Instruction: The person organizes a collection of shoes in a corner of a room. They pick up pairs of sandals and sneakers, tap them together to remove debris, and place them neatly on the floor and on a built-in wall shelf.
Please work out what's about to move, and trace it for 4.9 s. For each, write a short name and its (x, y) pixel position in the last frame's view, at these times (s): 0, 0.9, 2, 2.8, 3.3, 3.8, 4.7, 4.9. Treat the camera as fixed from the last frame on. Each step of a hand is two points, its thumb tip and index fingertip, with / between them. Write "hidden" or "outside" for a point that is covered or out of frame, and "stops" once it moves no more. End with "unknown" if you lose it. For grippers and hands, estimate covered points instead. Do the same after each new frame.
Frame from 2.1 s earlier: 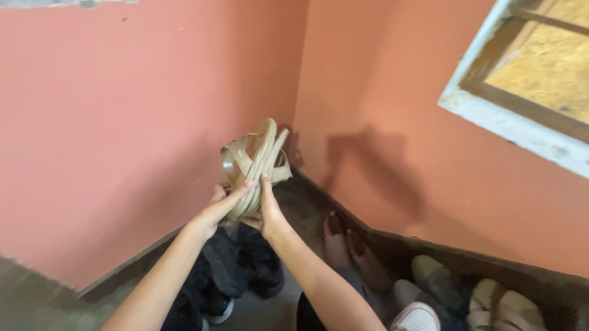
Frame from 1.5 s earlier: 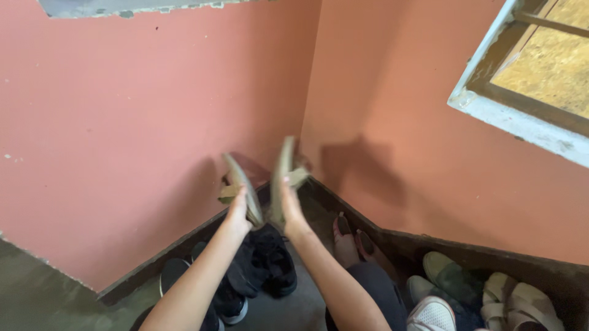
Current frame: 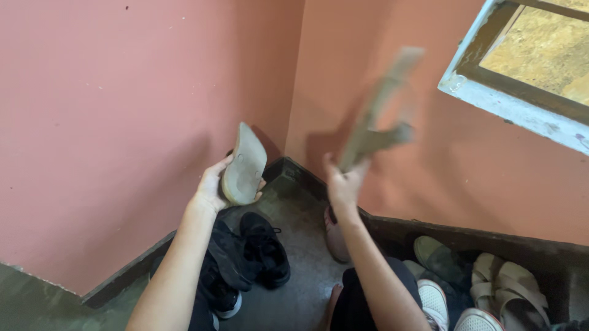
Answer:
tan strap sandal: (245, 165) (242, 162) (250, 165) (242, 171) (226, 168) (278, 159) (270, 158) (238, 168)
tan strap sandal: (379, 115) (319, 115) (290, 152) (283, 139) (342, 175) (305, 171) (299, 163) (339, 163)
left hand: (229, 155)/(250, 160) (221, 151)/(252, 157) (240, 203)/(242, 170) (253, 196)/(227, 167) (226, 166)/(240, 172) (283, 186)/(283, 176) (279, 170)/(276, 173) (239, 165)/(249, 174)
right hand: (328, 153)/(361, 141) (307, 176)/(333, 155) (315, 172)/(286, 170) (306, 172)/(305, 158) (329, 185)/(339, 181) (293, 182)/(305, 180) (288, 181)/(308, 164) (325, 170)/(336, 166)

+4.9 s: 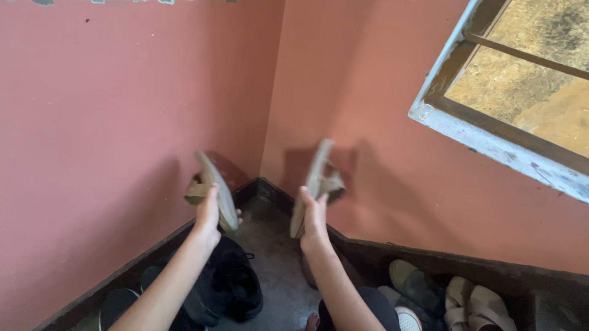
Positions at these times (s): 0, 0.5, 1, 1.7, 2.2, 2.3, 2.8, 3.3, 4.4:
tan strap sandal: (214, 188) (208, 166) (234, 230) (223, 213) (226, 196) (223, 223) (248, 192) (240, 204) (229, 183)
tan strap sandal: (316, 184) (316, 174) (242, 176) (249, 182) (294, 170) (248, 199) (319, 160) (307, 172) (267, 172)
left hand: (215, 186)/(225, 195) (215, 171)/(222, 177) (234, 187)/(259, 200) (211, 188)/(235, 200) (205, 184)/(233, 196) (220, 191)/(239, 204) (230, 229)/(235, 196) (222, 237)/(227, 206) (229, 208)/(213, 188)
right hand: (301, 191)/(312, 187) (296, 179)/(310, 172) (222, 222)/(243, 181) (266, 226)/(273, 191) (268, 219)/(277, 196) (260, 244)/(262, 211) (283, 202)/(303, 176) (274, 216)/(296, 187) (279, 213)/(289, 188)

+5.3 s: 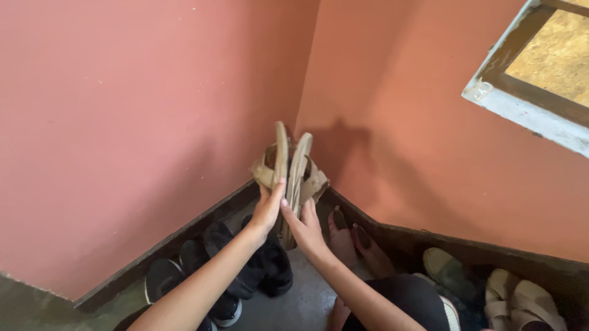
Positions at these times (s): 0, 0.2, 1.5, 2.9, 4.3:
tan strap sandal: (276, 165) (259, 165) (250, 161) (257, 150) (236, 159)
tan strap sandal: (302, 179) (322, 162) (276, 168) (334, 148) (319, 117)
left hand: (280, 178)/(268, 169) (256, 165)/(249, 166) (264, 172)/(261, 175) (261, 164)/(269, 169) (218, 145)/(249, 158)
right hand: (286, 201)/(293, 185) (320, 173)/(330, 167) (268, 190)/(275, 177) (304, 180)/(316, 170) (305, 177)/(321, 159)

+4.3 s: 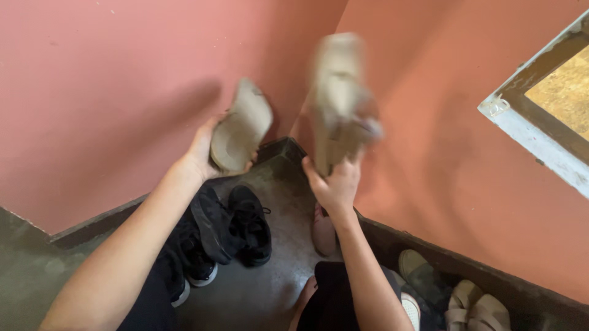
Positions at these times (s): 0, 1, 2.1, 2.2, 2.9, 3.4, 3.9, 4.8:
tan strap sandal: (241, 129) (267, 122) (274, 147) (275, 157) (283, 197) stops
tan strap sandal: (339, 106) (293, 163) (308, 144) (304, 156) (308, 206) stops
pink and gray slip-on shoe: (344, 241) (344, 241) (344, 241) (344, 241) (344, 241) (344, 241) (344, 241) (347, 258)
left hand: (225, 110)/(254, 132) (258, 169)/(249, 130) (296, 172)/(270, 164) (289, 176)/(265, 171) (300, 187)/(284, 170) (313, 236)/(305, 216) (306, 225)/(304, 205) (301, 235)/(305, 215)
right hand: (308, 164)/(327, 149) (312, 169)/(292, 157) (297, 178)/(315, 154) (296, 186)/(313, 163) (294, 181)/(298, 159) (336, 201)/(336, 190) (324, 231)/(334, 211) (317, 239)/(324, 227)

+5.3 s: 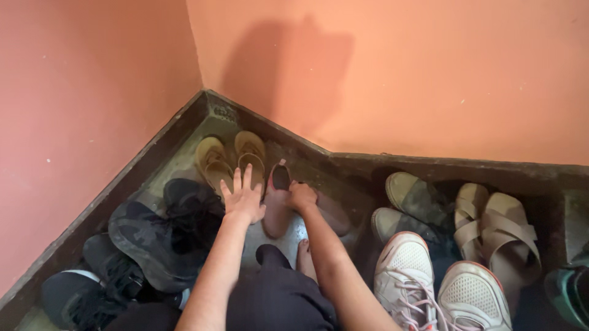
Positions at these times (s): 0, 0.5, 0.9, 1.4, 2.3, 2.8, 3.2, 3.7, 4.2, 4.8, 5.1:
pink and gray slip-on shoe: (329, 210) (321, 186) (158, 142) (136, 196) (126, 179) outside (81, 174) outside (44, 162) (2, 155) outside
pink and gray slip-on shoe: (278, 200) (279, 215) (111, 289) (108, 269) (78, 167) (232, 94) hidden outside (51, 136) outside (201, 119)
left hand: (262, 209)/(258, 187) (261, 202)/(259, 166) (213, 187)/(211, 152) (221, 234)/(198, 183) (170, 152)/(175, 154) outside/(1, 132) (117, 140)/(136, 139) (39, 98)/(49, 103) (66, 110)/(81, 115) (54, 120)/(92, 129) outside
right hand: (289, 200)/(295, 188) (289, 189)/(286, 188) (227, 171)/(234, 173) (223, 174)/(218, 178) (246, 125)/(227, 137) (314, 92)/(322, 93) (212, 105)/(205, 110) (265, 73)/(267, 72) (247, 88)/(221, 105) (206, 90)/(174, 108) (287, 96)/(278, 105)

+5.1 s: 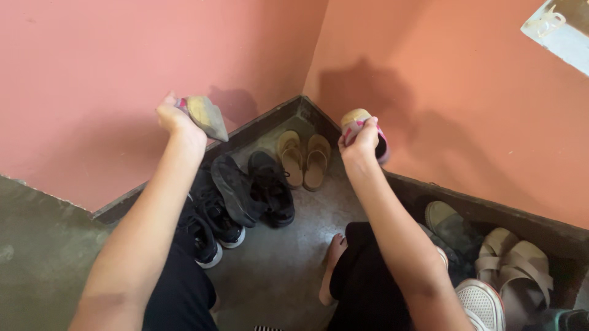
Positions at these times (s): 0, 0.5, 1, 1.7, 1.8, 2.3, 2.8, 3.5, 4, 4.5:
pink and gray slip-on shoe: (204, 118) (247, 124) (260, 139) (208, 115) (276, 138) (214, 158) (263, 182) (283, 187) (259, 139) (260, 157)
pink and gray slip-on shoe: (364, 134) (320, 127) (290, 124) (362, 129) (305, 139) (375, 167) (325, 166) (312, 168) (380, 47) (379, 11)
left hand: (170, 93)/(184, 95) (231, 95)/(239, 104) (241, 108)/(251, 119) (199, 102)/(209, 111) (250, 111)/(257, 121) (229, 148)/(224, 145) (285, 147)/(267, 169) (283, 146)/(280, 166) (246, 123)/(252, 129) (247, 139)/(252, 140)
right hand: (375, 118)/(364, 122) (347, 112)/(327, 114) (309, 114)/(297, 115) (386, 115)/(371, 122) (326, 122)/(316, 135) (358, 158)/(368, 154) (319, 163)/(322, 158) (301, 162)/(303, 156) (342, 115)/(340, 103) (376, 97)/(372, 80)

